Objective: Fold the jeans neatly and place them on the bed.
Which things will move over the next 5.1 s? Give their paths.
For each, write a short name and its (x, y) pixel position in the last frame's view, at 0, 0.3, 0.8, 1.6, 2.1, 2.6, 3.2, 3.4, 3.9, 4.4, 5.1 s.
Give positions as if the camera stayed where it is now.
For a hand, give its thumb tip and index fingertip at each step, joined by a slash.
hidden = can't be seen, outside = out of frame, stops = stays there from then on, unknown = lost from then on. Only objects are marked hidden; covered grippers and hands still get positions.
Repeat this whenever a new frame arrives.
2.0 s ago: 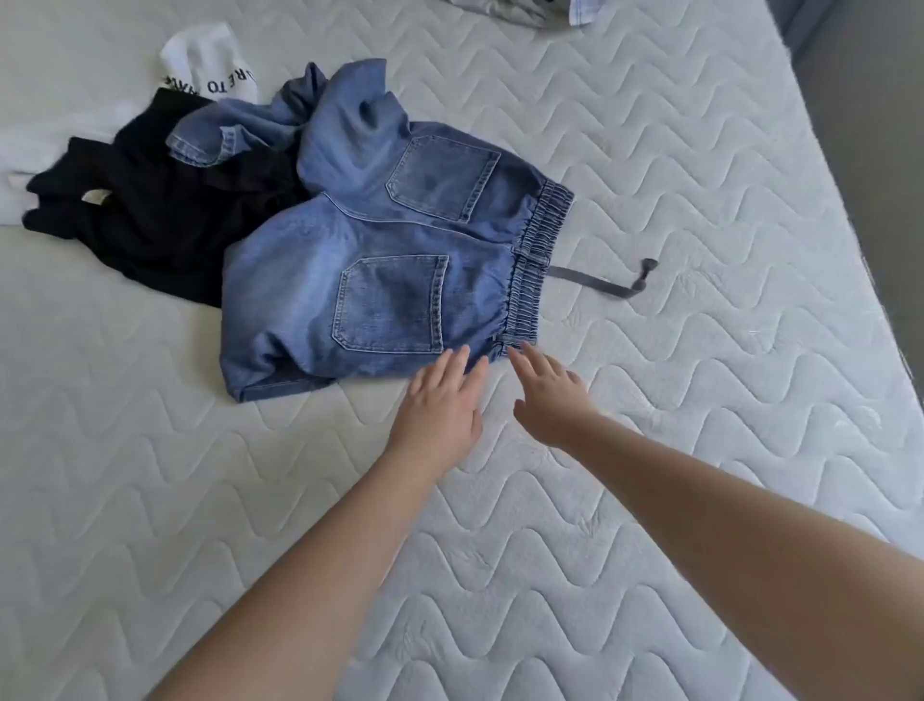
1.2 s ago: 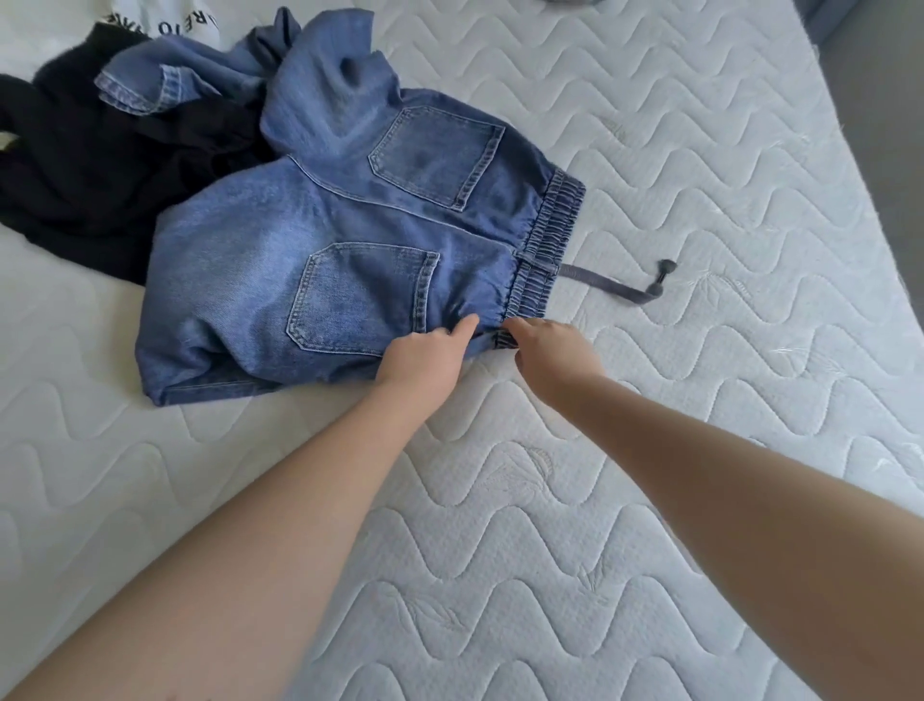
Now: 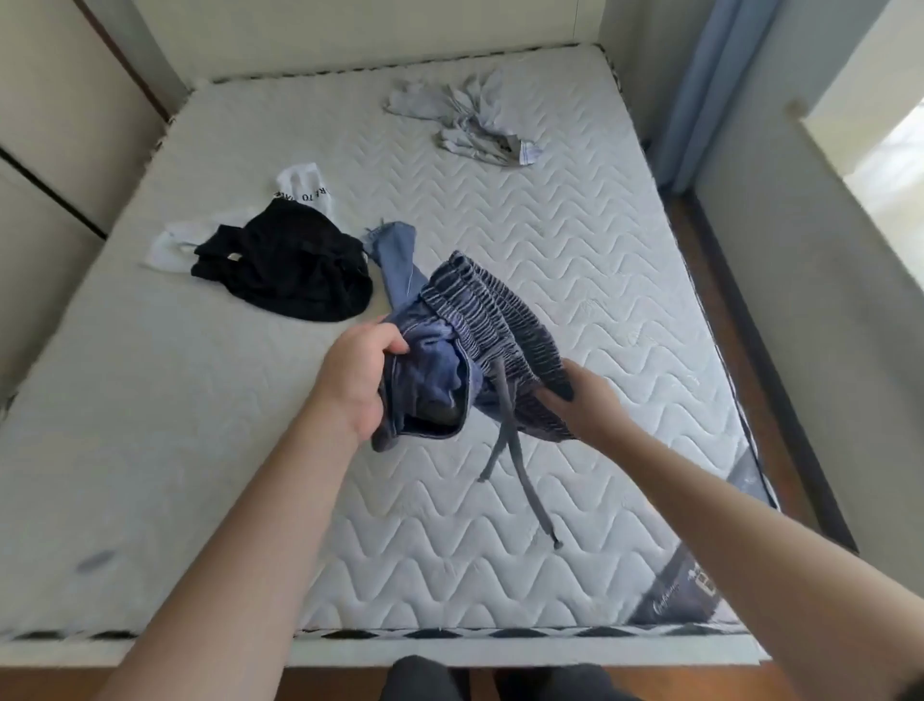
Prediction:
blue denim jeans: (455, 354) (444, 360) (332, 384) (258, 422) (293, 398) (285, 311) outside (167, 34) (186, 126) (189, 241) (240, 260)
left hand: (405, 350)/(416, 340) (409, 353)/(386, 312) (229, 332)/(211, 263) (115, 312)/(82, 311) (98, 339)/(51, 261) unknown
right hand: (540, 391)/(542, 379) (547, 347)/(550, 337) (460, 322)/(461, 250) (417, 452)/(420, 409) (493, 313)/(522, 310) unknown

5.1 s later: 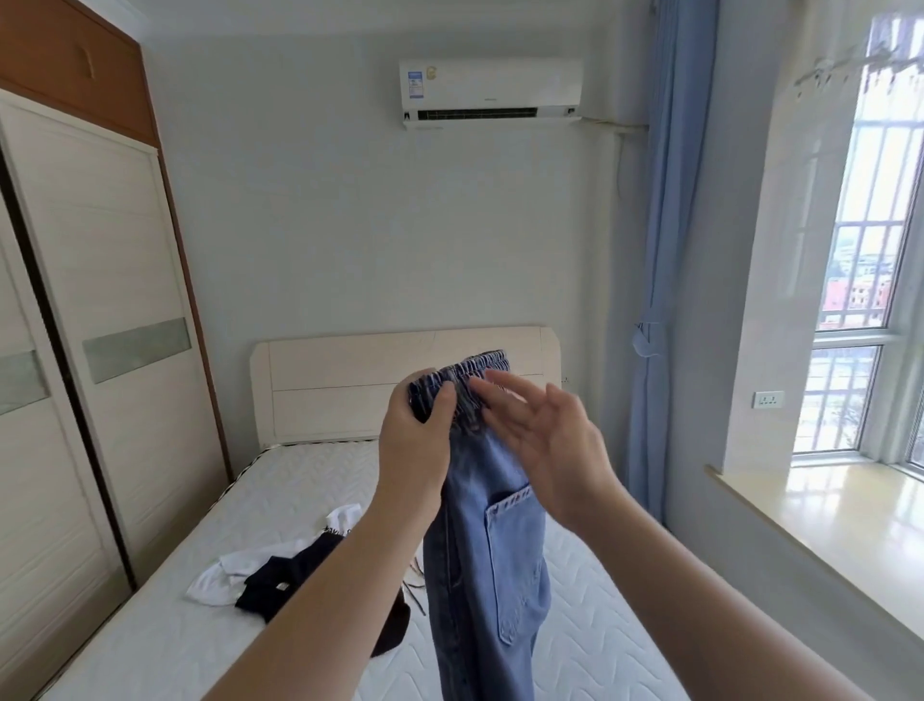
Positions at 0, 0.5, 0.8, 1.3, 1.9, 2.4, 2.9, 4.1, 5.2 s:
blue denim jeans: (488, 542) (490, 542) (503, 543) (493, 568) (496, 615) (516, 638) (516, 636) (659, 535) outside
left hand: (455, 379)/(444, 373) (447, 383)/(449, 355) (457, 451)/(433, 368) (428, 490)/(427, 396) (462, 495)/(460, 459) (482, 487)/(482, 448) (479, 463)/(475, 433) (495, 518)/(478, 493) outside
right hand: (543, 389)/(489, 376) (523, 419)/(521, 427) (521, 418)/(520, 408) (493, 451)/(497, 430) (519, 480)/(510, 464) (596, 601)/(598, 650) (600, 588)/(573, 656) (754, 410)/(743, 447) (535, 698)/outside

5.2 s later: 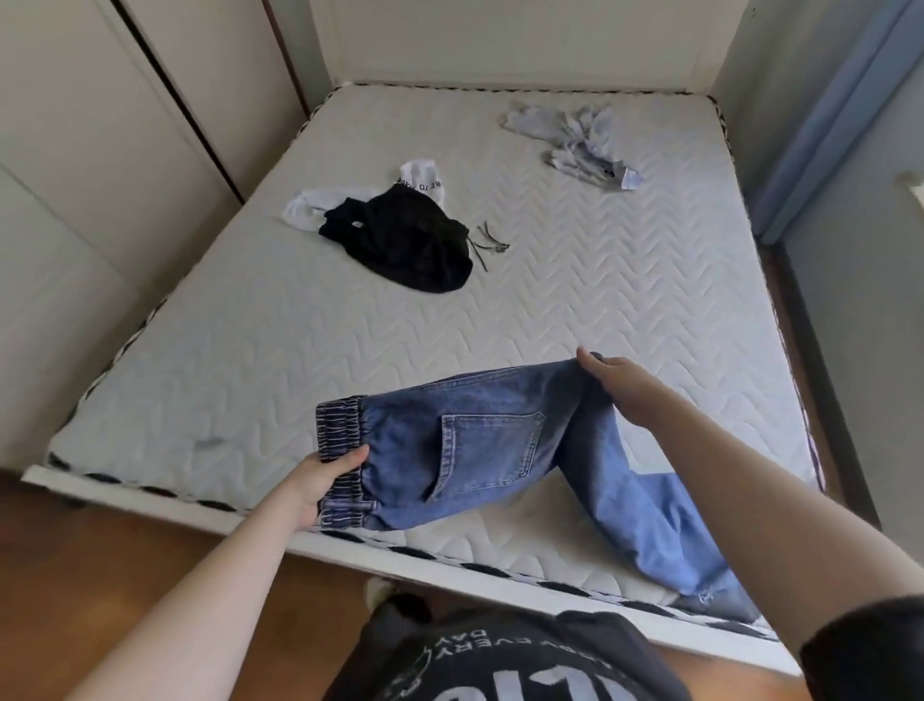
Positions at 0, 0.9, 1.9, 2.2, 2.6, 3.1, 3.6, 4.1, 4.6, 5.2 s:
blue denim jeans: (541, 441) (329, 425) (370, 440) (370, 440) (385, 451) (380, 447) (346, 429) (293, 394) (286, 405) (229, 371)
left hand: (368, 453)/(370, 457) (182, 411)/(183, 413) (312, 427)/(322, 415) (400, 462)/(410, 449) (468, 482)/(478, 470) (478, 486)/(482, 481) (445, 435)/(446, 438) (322, 335)/(340, 363) (222, 329)/(230, 326) (285, 321)/(327, 319)
right hand: (569, 342)/(574, 376) (325, 365)/(325, 374) (426, 448)/(440, 434) (509, 498)/(524, 486) (574, 534)/(590, 522) (557, 514)/(558, 505) (427, 477)/(436, 447) (366, 388)/(376, 396) (338, 357)/(341, 365) (289, 329)/(280, 318)

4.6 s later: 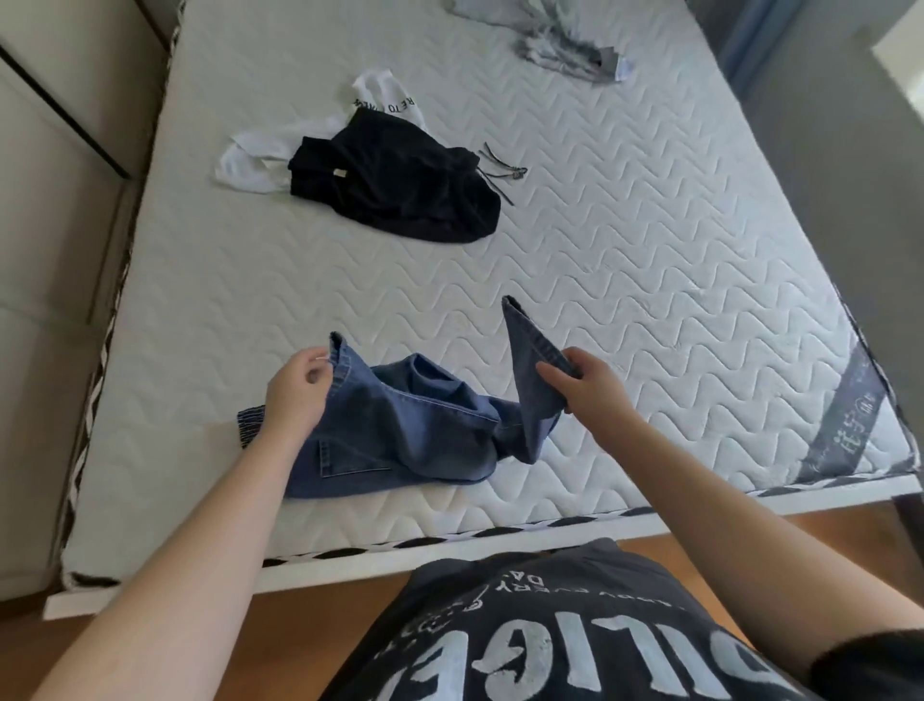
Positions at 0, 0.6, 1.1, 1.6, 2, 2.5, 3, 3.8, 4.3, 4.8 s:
blue denim jeans: (411, 426) (380, 420) (456, 439) (506, 436) (536, 432) (543, 423) (540, 417) (633, 412) stops
left hand: (329, 365)/(327, 357) (529, 348)/(522, 325) (572, 337)/(576, 338) (653, 326)/(634, 324) (682, 353)/(687, 296) (683, 368)/(686, 364) (717, 323)/(714, 316) (815, 309)/(792, 312) (749, 337)/(748, 335) (726, 343)/(717, 347)
right hand: (540, 366)/(548, 375) (520, 355)/(498, 343) (587, 364)/(611, 298) (718, 341)/(702, 353) (754, 374)/(717, 339) (738, 358)/(732, 337) (701, 408)/(702, 399) (834, 453)/(826, 439) (802, 448)/(795, 451) (769, 437)/(767, 440)

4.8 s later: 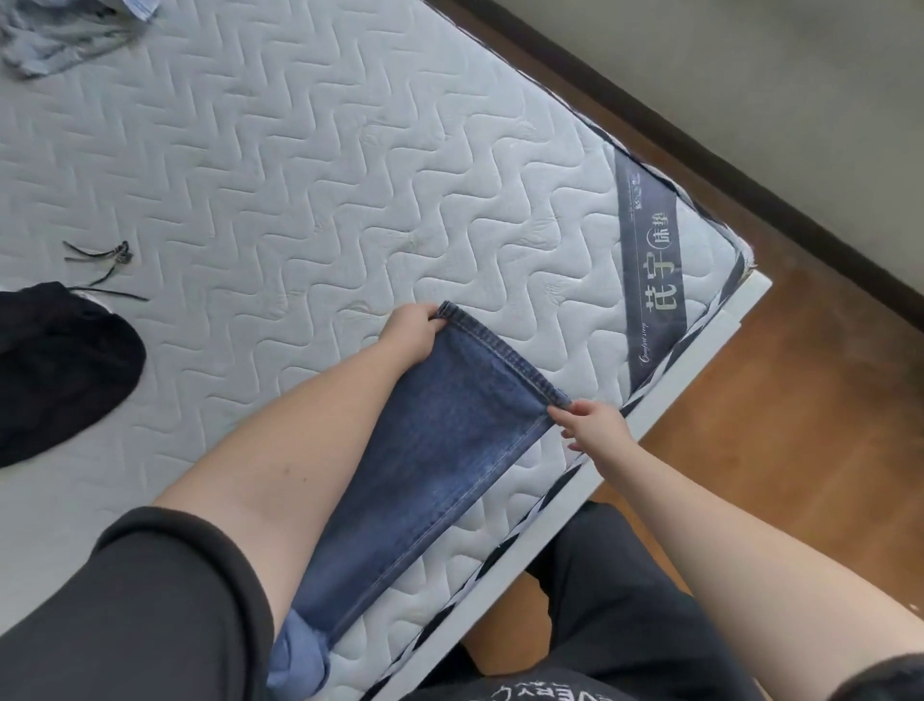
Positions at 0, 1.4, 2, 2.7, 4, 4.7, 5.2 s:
blue denim jeans: (383, 506) (412, 476) (421, 466) (345, 524) (263, 590) outside outside
left hand: (440, 321)/(441, 324) (436, 344)/(433, 339) (462, 303)/(465, 294) (290, 513)/(286, 491) (159, 682)/(148, 666) (143, 699)/(149, 664) (107, 669)/(142, 610)
right hand: (548, 408)/(549, 412) (557, 379)/(570, 373) (566, 367)/(571, 366) (398, 481)/(389, 469) (216, 618)/(226, 584) (158, 630)/(168, 615) (137, 688)/(215, 582)

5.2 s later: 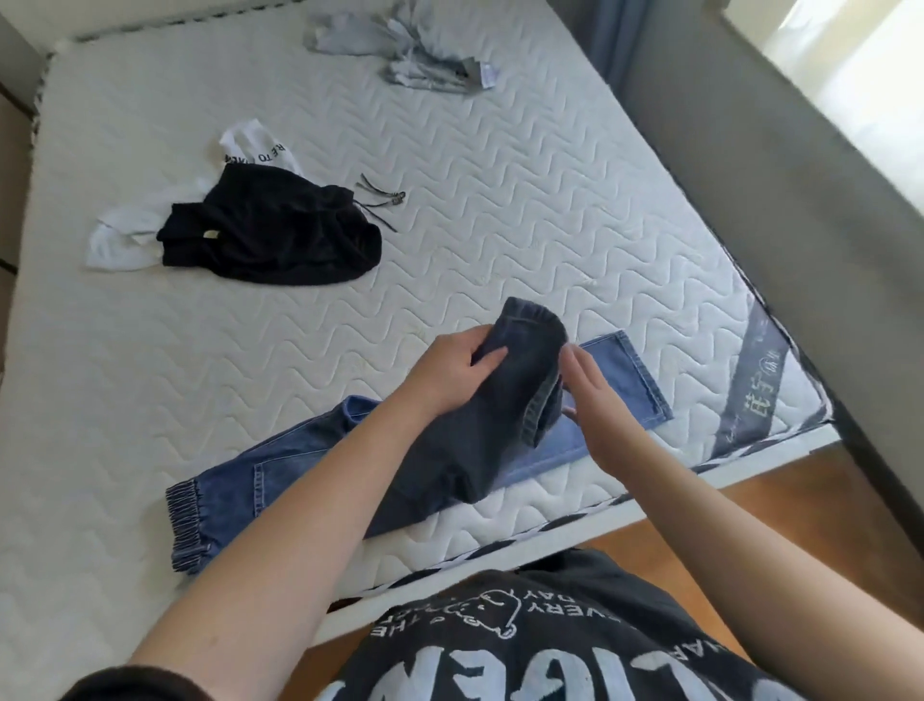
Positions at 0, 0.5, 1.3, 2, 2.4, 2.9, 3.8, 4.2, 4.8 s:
blue denim jeans: (419, 463) (438, 456) (555, 403) (565, 410) (558, 415) (581, 422) (474, 436) (474, 436) (444, 452)
left hand: (503, 347)/(510, 338) (580, 330)/(592, 335) (641, 316)/(632, 317) (609, 340)/(603, 341) (613, 351)/(601, 342) (638, 341)/(640, 333) (428, 463)/(431, 436) (373, 461)/(369, 435) (373, 398)/(363, 387)
right hand: (551, 347)/(544, 348) (589, 419)/(594, 411) (695, 408)/(694, 418) (660, 407)/(666, 417) (652, 410)/(659, 419) (697, 425)/(708, 420) (516, 445)/(518, 426) (425, 437)/(420, 410) (401, 396)/(409, 396)

